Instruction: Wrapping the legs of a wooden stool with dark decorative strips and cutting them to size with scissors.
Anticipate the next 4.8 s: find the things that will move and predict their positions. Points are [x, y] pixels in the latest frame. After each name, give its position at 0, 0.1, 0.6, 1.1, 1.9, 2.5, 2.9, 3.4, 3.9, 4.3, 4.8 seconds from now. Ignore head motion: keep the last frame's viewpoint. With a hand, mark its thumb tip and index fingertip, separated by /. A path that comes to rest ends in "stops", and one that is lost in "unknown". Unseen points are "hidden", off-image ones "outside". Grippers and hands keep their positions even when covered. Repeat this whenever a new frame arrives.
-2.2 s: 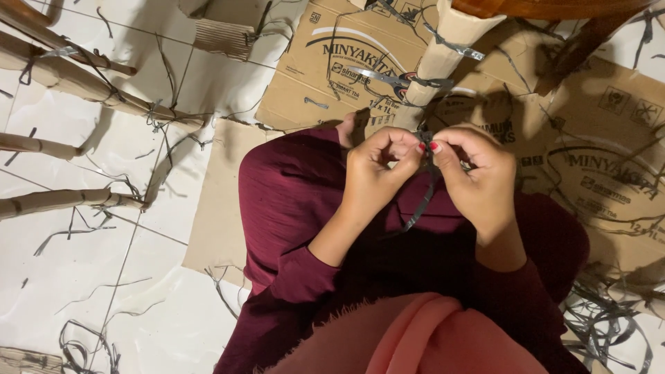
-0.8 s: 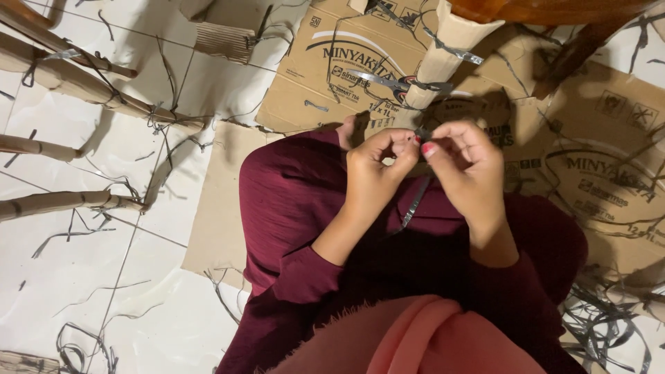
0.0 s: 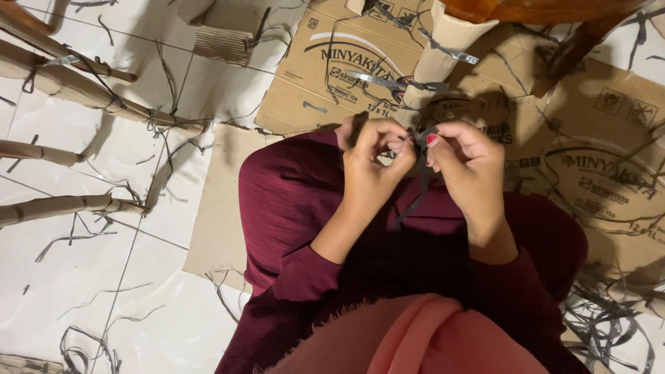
dark plastic strip: [421, 156] [421, 154] [410, 134] [418, 129] [390, 134] [480, 101] [466, 113] [452, 128] [458, 144] [460, 138] [457, 148]
left hand: [407, 140]/[404, 132] [409, 134]/[420, 130] [381, 114]/[377, 103] [383, 131]/[385, 116] [347, 116]/[353, 116] [390, 171]/[389, 167] [442, 141]/[434, 110] [462, 127]/[457, 119] [458, 142]/[458, 136] [461, 136]/[455, 117] [459, 136]/[459, 124]
right hand: [432, 136]/[428, 136] [434, 136]/[429, 134] [432, 139]/[437, 125] [449, 118]/[445, 118] [394, 162]/[406, 127] [473, 106]/[461, 114] [448, 127]/[445, 153] [454, 164]/[453, 139] [466, 135]/[469, 129] [468, 133]/[465, 130] [461, 134]/[469, 127]

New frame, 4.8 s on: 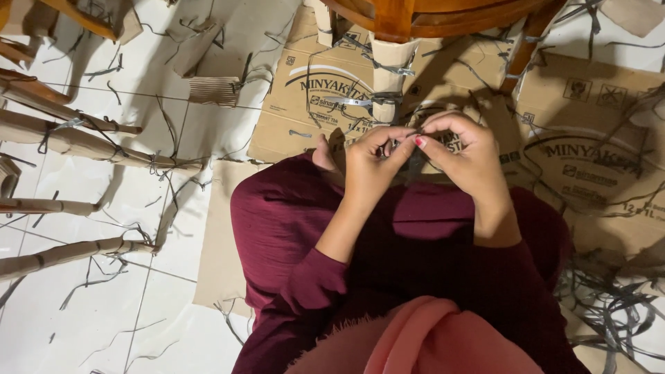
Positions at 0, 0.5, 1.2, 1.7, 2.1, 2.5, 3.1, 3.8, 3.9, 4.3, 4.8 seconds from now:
dark plastic strip: [416, 152] [417, 155] [416, 155] [395, 138] [386, 135] [401, 154] [359, 139] [413, 185] [427, 192] [413, 190] [400, 195]
left hand: [415, 141]/[412, 130] [413, 135]/[411, 130] [413, 137]/[413, 134] [370, 117]/[378, 119] [347, 120]/[356, 120] [386, 157]/[387, 166] [326, 139]/[335, 150] [409, 197]/[413, 206] [424, 205]/[426, 218] [397, 196]/[404, 201] [386, 206]/[394, 208]
right hand: [418, 139]/[423, 131] [425, 137]/[426, 130] [419, 135]/[420, 132] [426, 136]/[426, 132] [411, 141]/[412, 139] [438, 117]/[437, 130] [404, 168]/[412, 175] [419, 178]/[426, 181] [438, 169]/[437, 172] [393, 222]/[406, 179] [392, 211]/[387, 218]

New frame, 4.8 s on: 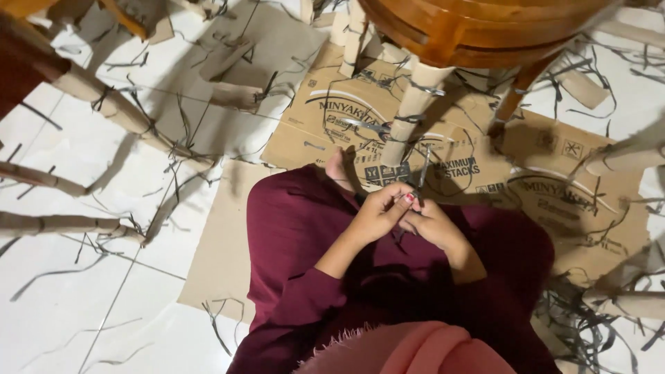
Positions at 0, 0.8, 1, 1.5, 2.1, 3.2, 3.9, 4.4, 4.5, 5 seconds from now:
dark plastic strip: [418, 193] [430, 218] [433, 230] [422, 237] [416, 174] [526, 166] [550, 163] [573, 160] [540, 159] [437, 131]
round wooden stool: [478, 33] [478, 33] [478, 33] [478, 33] [478, 33] [568, 15] [595, 44] [592, 50] [589, 47] [571, 70]
left hand: [412, 194]/[419, 197] [404, 225]/[402, 222] [408, 233]/[406, 228] [407, 229]/[405, 209] [396, 183]/[397, 177] [546, 141]/[532, 132] [574, 161]/[566, 152] [399, 163]/[408, 156] [387, 166]/[395, 161] [394, 178]/[399, 178]
right hand: [402, 213]/[398, 219] [411, 217]/[409, 240] [411, 225]/[408, 239] [422, 220]/[411, 233] [413, 151]/[418, 167] [505, 166]/[512, 174] [582, 168]/[570, 165] [557, 144]/[575, 161] [515, 140]/[528, 154] [419, 128]/[442, 135]

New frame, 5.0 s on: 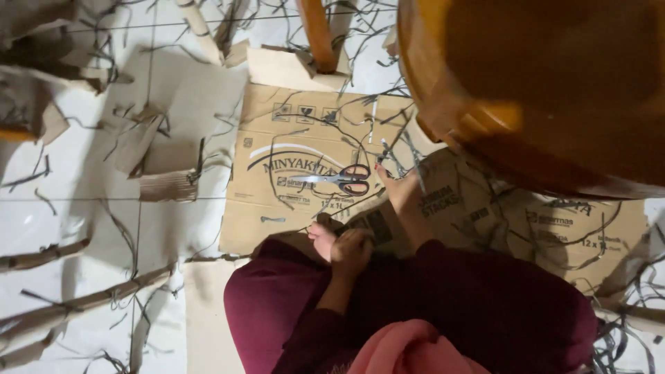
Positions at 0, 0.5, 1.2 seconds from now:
dark plastic strip: [400, 162] [404, 159] [337, 191]
round wooden stool: [540, 93] [530, 100] [516, 100]
right hand: [380, 166]/[407, 162] [392, 174]/[422, 161] [351, 188]/[346, 177]

